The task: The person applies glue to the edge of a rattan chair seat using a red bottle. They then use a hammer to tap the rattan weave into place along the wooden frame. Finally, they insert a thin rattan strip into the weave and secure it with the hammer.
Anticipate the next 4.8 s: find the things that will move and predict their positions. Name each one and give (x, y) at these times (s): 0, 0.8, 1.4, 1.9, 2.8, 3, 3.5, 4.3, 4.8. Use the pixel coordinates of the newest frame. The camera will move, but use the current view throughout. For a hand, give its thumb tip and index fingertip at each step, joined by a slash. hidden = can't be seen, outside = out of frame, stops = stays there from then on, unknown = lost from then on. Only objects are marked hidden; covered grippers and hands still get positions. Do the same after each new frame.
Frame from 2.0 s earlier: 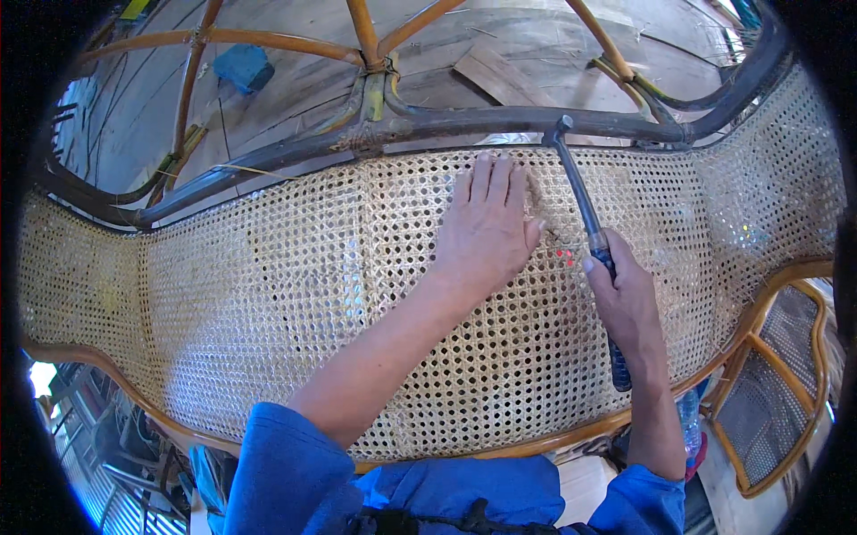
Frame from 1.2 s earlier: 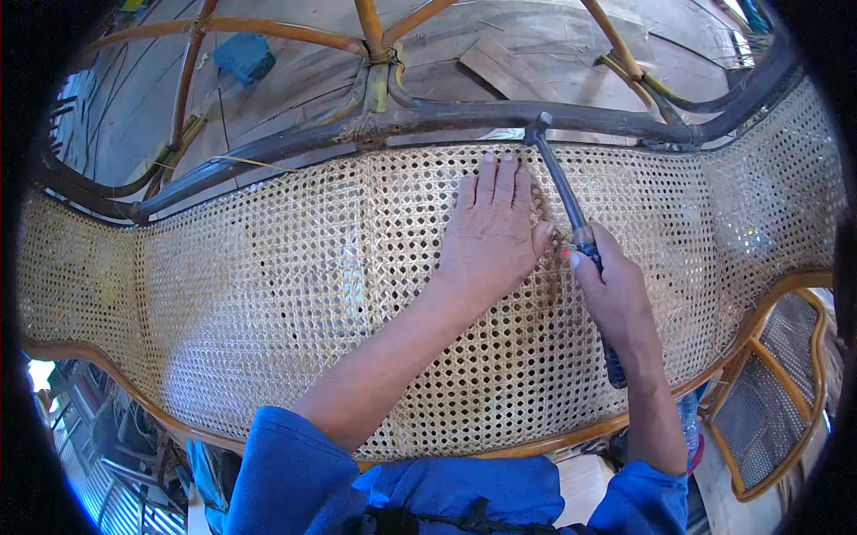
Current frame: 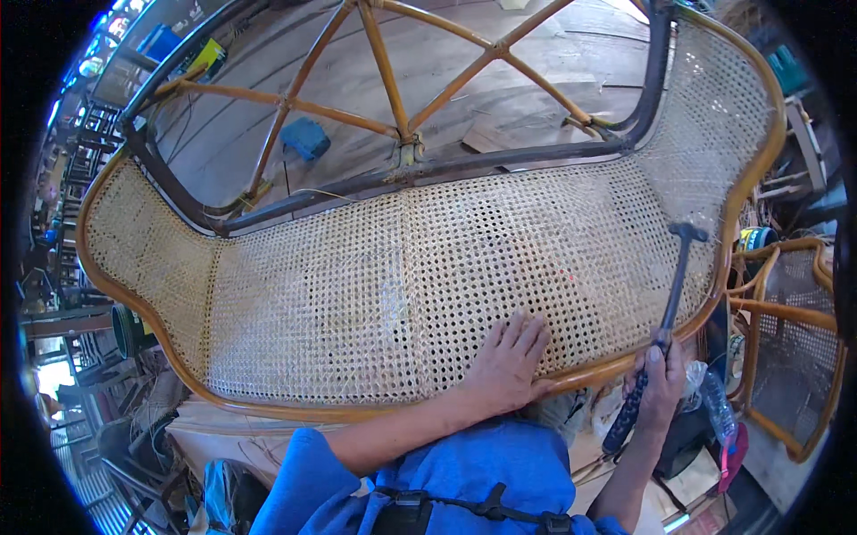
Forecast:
hammer with blue grip: (662, 340) (605, 387) (572, 372) (581, 372) (541, 368) (549, 368) (563, 367) (626, 400) (608, 372)
rattan bench with woven cane back: (408, 238) (452, 204) (432, 96) (395, 82) (380, 118) (396, 119) (391, 155) (446, 262) (451, 257)
left hand: (547, 385)/(543, 327) (506, 361)/(536, 330) (327, 207)/(304, 170) (333, 120)/(311, 81) (341, 138)/(325, 92) (355, 146)/(337, 105) (346, 240)/(342, 158) (425, 407)/(436, 386) (453, 414)/(459, 382)
right hand: (654, 345)/(654, 334) (600, 386)/(596, 382) (571, 363)/(567, 367) (581, 360)/(576, 367) (542, 357)/(537, 362) (553, 355)/(546, 359) (569, 353)/(561, 357) (638, 386)/(632, 386) (599, 369)/(598, 374)

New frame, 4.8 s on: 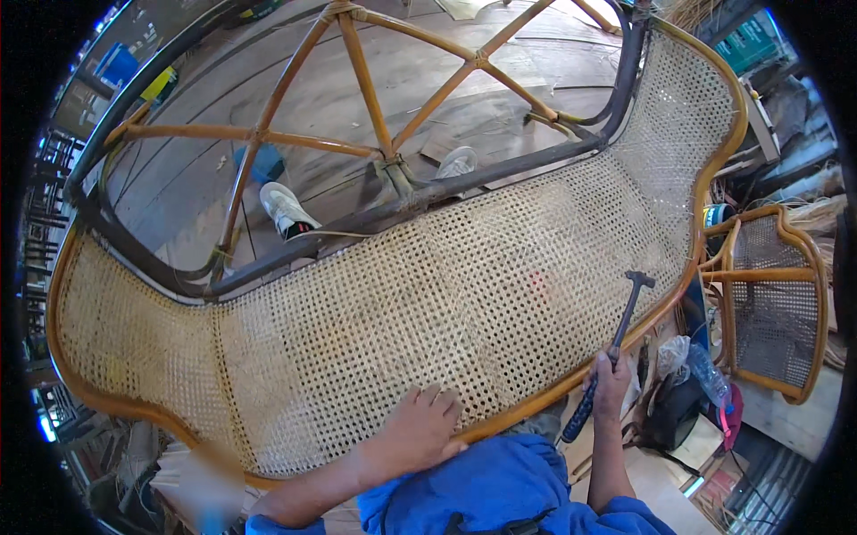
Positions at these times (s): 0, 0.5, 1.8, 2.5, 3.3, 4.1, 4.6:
hammer with blue grip: (612, 354) (615, 358) (509, 255) (493, 248) (493, 258) (486, 257) (478, 249)
left hand: (460, 434)/(460, 396) (501, 245)/(478, 211) (485, 263)/(453, 230) (482, 263)/(449, 229) (458, 268)/(428, 237) (448, 268)/(417, 241) (447, 268)/(416, 240)
right hand: (602, 353)/(601, 359) (608, 355)/(605, 364) (503, 269)/(513, 259) (487, 259)/(497, 257) (489, 268)/(499, 264) (480, 264)/(491, 262) (470, 259)/(479, 254)

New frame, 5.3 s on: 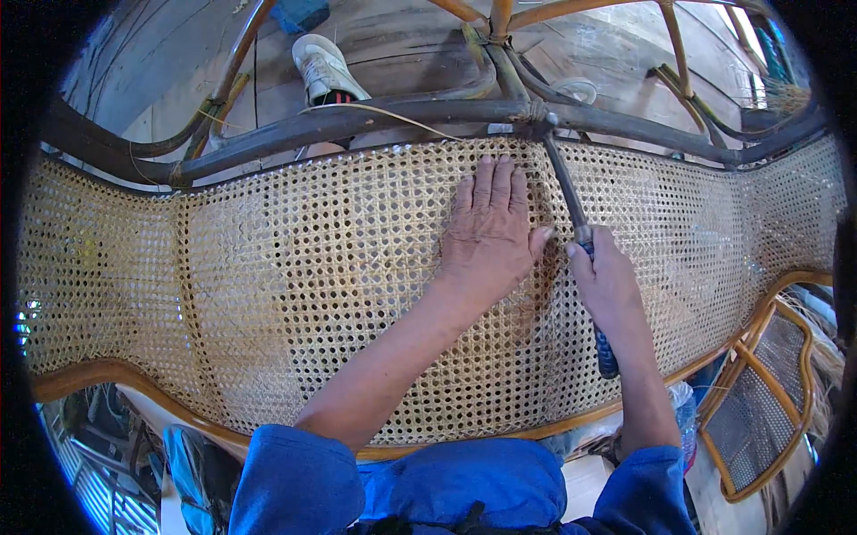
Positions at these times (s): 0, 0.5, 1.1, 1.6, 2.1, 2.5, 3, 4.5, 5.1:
hammer with blue grip: (584, 238) (573, 229) (562, 228) (555, 236) (559, 228) (555, 225) (546, 234) (621, 246) (625, 228)
left hand: (542, 229)/(515, 170) (537, 229)/(513, 171) (519, 227)/(494, 172) (521, 230)/(494, 173) (520, 227)/(494, 173) (519, 233)/(497, 174) (505, 226)/(483, 175) (421, 428)/(426, 389) (440, 399)/(468, 380)
right hand: (573, 246)/(584, 244) (563, 239)/(575, 241) (555, 243)/(566, 241) (550, 249)/(562, 246) (550, 238)/(563, 238) (547, 238)/(561, 236) (543, 248)/(555, 244) (615, 249)/(630, 232) (648, 415)/(645, 412)

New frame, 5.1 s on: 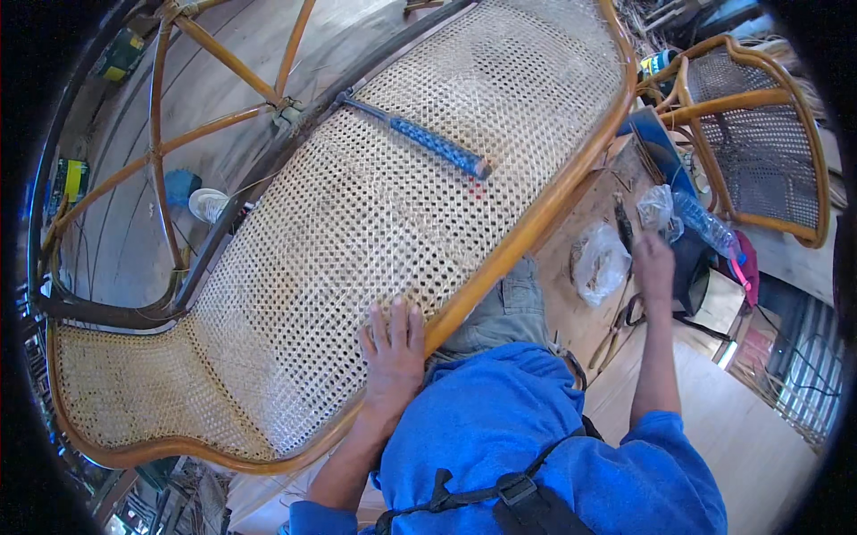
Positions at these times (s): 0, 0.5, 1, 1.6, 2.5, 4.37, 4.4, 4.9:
bunch of small rattan pegs: hidden hidden (614, 301) (480, 353) (409, 341) hidden hidden hidden
left hand: (411, 343)/(412, 310) (425, 360)/(404, 312) (426, 354)/(422, 313) (385, 340)/(437, 327) (359, 310)/(412, 307) (268, 241)/(284, 243) (257, 233)/(273, 233) (252, 198)/(258, 199)
right hand: (637, 242)/(636, 243) (587, 305)/(588, 299) (607, 302)/(607, 304) (486, 337)/(483, 338) (429, 331)/(422, 321) (355, 195)/(351, 186) (346, 187)/(342, 178) (295, 158)/(290, 153)

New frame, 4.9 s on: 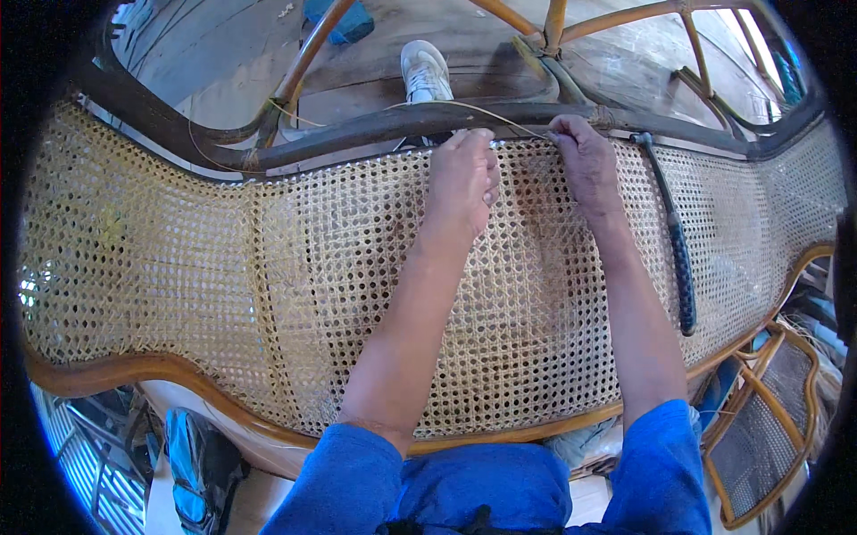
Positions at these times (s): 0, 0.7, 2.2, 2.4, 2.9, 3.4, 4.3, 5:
hammer with blue grip: (675, 227) (675, 227) (675, 227) (675, 227) (675, 227) (675, 227) (619, 234) (603, 218)
long thin rattan strip: (435, 102) (440, 97) (396, 113) (383, 90) (377, 82) (374, 91) (390, 120) (395, 115)
left hand: (489, 131)/(493, 139) (478, 99)/(471, 102) (506, 130)/(500, 129) (520, 134)/(513, 132) (525, 134)/(519, 131) (510, 129)/(504, 129) stops
right hand: (555, 135)/(553, 123) (550, 133)/(545, 124) (547, 137)/(548, 125) (550, 135)/(549, 125) (553, 140)/(544, 128) (558, 146)/(546, 132) (624, 246)/(616, 244) (611, 226)/(601, 241)

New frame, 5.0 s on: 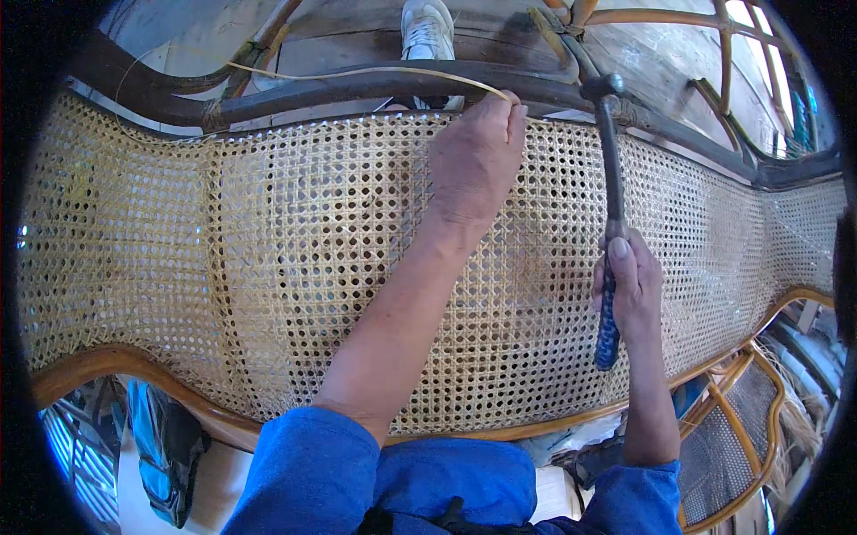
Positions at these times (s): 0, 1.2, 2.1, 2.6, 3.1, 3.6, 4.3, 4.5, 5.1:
hammer with blue grip: (616, 227) (601, 240) (656, 236) stops
long thin rattan strip: (388, 70) (399, 68) (397, 52) (386, 76) (386, 76) (386, 76) (397, 32) (404, 10) (529, 19)
bunch of small rattan pegs: hidden hidden hidden (504, 185) (519, 186) (543, 193) hidden hidden hidden
left hand: (522, 110)/(514, 107) (524, 112)/(514, 109) (553, 175)/(552, 160) (481, 133)/(527, 147) (472, 128)/(547, 154) (550, 163)/(561, 178) (541, 91)/(525, 92) (546, 90)/(527, 84) (557, 82)/(539, 81)
right hand: (620, 234)/(602, 246) (606, 237)/(589, 257) (599, 151)/(596, 133) (575, 181)/(572, 162) (554, 188)/(553, 169) (572, 179)/(564, 166) (574, 123)/(576, 110) (568, 126)/(567, 114) (561, 131)/(560, 115)

